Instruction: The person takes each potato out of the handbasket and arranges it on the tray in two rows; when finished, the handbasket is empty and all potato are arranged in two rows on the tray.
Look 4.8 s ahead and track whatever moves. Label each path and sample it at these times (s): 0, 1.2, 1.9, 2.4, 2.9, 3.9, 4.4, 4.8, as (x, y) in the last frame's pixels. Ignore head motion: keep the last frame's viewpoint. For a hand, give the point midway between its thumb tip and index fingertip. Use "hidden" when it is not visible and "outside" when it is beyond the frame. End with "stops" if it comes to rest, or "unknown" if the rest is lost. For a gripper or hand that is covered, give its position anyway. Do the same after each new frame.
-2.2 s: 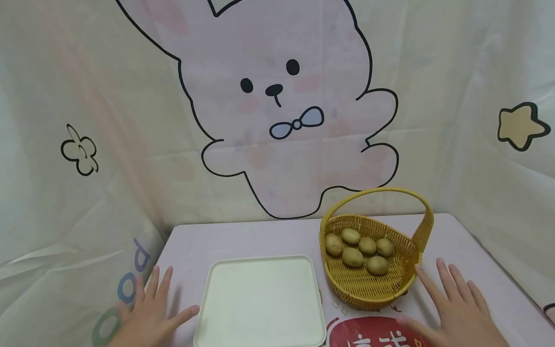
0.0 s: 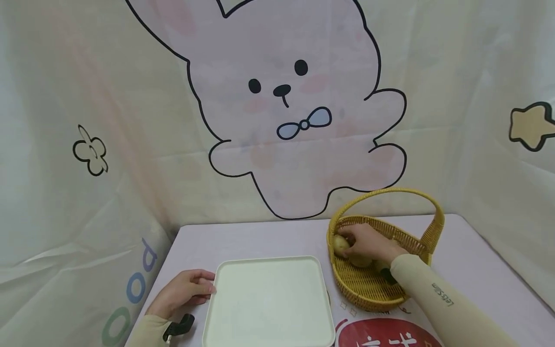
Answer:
potato: (342, 247) (356, 251) (320, 275) (261, 272) (242, 274) (238, 277) stops
right hand: (343, 247) (359, 251) (322, 277) (264, 275) (244, 277) (240, 280) (241, 280) (252, 280)

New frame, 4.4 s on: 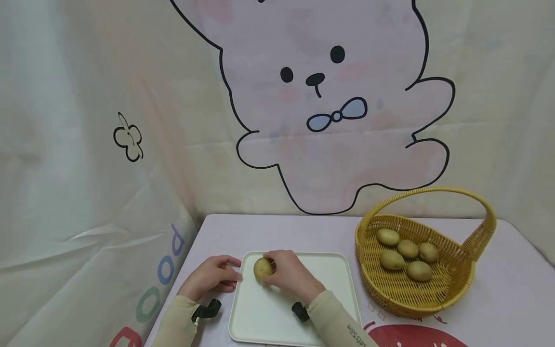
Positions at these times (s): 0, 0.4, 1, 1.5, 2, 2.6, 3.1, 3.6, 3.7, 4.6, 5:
potato: (419, 271) (419, 271) (419, 271) (419, 271) (419, 271) (415, 273) (414, 274) (399, 271) (391, 272) (307, 273) (295, 270)
right hand: (266, 272) (278, 273) (354, 288) (419, 272) (429, 274) (423, 274) (419, 277) (403, 277) (394, 277) (313, 278) (300, 275)

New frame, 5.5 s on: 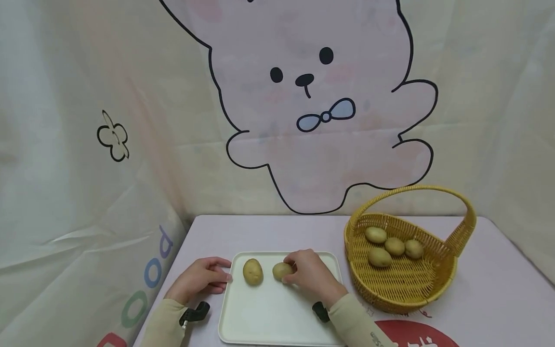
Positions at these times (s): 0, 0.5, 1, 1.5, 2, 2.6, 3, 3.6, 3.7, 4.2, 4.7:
right hand: (287, 276) (286, 275) (286, 275) (286, 275) (290, 272) (343, 293) (381, 270) (382, 254) (382, 255) (382, 259) (377, 260)

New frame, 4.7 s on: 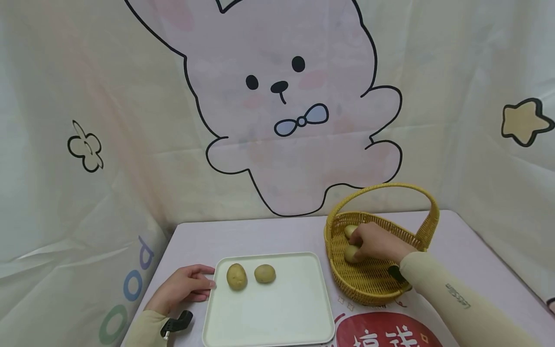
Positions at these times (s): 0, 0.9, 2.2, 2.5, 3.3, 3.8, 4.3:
potato: (355, 254) (318, 271) (294, 269) stops
right hand: (356, 256) (322, 272) (297, 270) (297, 270) (298, 269) (315, 280) (388, 246)

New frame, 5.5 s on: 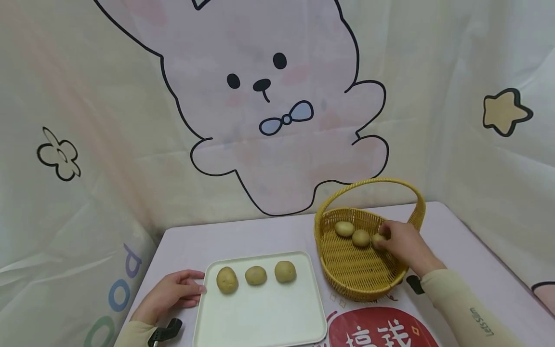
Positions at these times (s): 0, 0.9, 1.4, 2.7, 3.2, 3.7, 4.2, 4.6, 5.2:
potato: (380, 241) (366, 244) (315, 270) (220, 318) (223, 317) (224, 319) (230, 318) stops
right hand: (383, 242) (369, 246) (319, 271) (218, 322) (221, 321) (222, 323) (226, 316) (234, 306) (316, 274)

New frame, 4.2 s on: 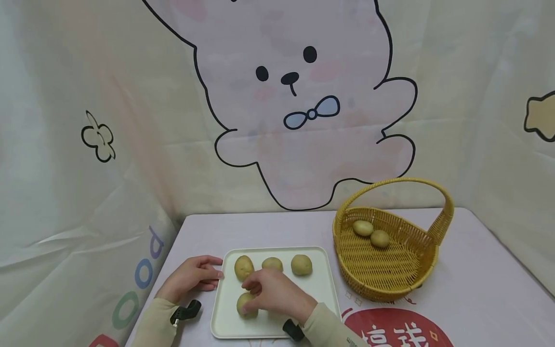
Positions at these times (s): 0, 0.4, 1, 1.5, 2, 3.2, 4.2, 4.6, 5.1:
potato: (362, 227) (362, 227) (362, 227) (362, 227) (362, 227) (357, 229) (360, 252) (322, 272) (285, 287)
right hand: (245, 303) (254, 294) (336, 270) (369, 235) (375, 226) (362, 229) (365, 255) (328, 274) (289, 290)

